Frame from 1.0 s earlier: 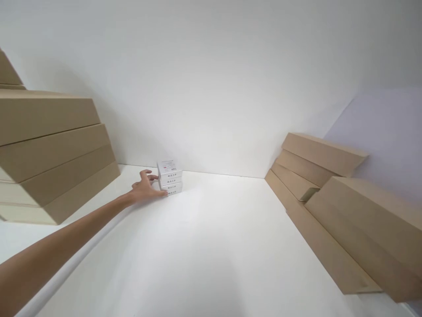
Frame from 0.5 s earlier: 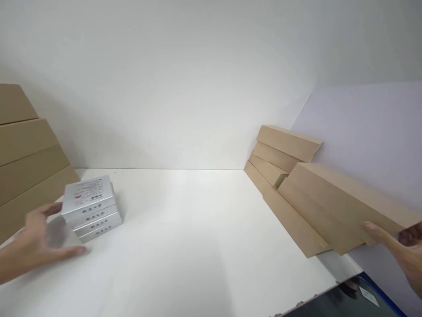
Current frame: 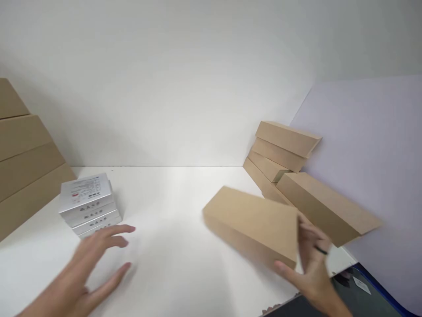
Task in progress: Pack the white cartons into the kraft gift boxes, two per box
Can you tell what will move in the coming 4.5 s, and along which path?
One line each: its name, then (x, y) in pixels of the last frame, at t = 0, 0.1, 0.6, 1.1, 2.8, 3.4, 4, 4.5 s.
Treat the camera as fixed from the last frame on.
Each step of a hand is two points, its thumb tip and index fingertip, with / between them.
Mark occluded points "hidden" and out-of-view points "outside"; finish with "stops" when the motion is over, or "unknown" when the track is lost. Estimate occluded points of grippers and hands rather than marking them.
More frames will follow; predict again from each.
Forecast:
kraft gift box with hinged lid: (254, 225) (229, 230) (214, 226) (214, 224) (207, 221) (202, 226) stops
small white printed carton: (86, 195) (86, 195) (86, 195) (86, 195) (86, 195) (75, 196) (174, 242) (179, 238)
left hand: (132, 274)/(139, 240) (148, 274)/(150, 235) (169, 250)/(160, 259) (178, 279)/(171, 286) (100, 217)/(58, 207) (88, 205)/(38, 198) (200, 249)/(199, 232) (137, 198)/(130, 190)
right hand: (270, 258)/(292, 229) (259, 261)/(276, 228) (238, 250)/(251, 240) (237, 235)/(248, 224) (271, 223)/(255, 208) (216, 257)/(220, 237) (217, 253)/(220, 236) (218, 253)/(220, 237)

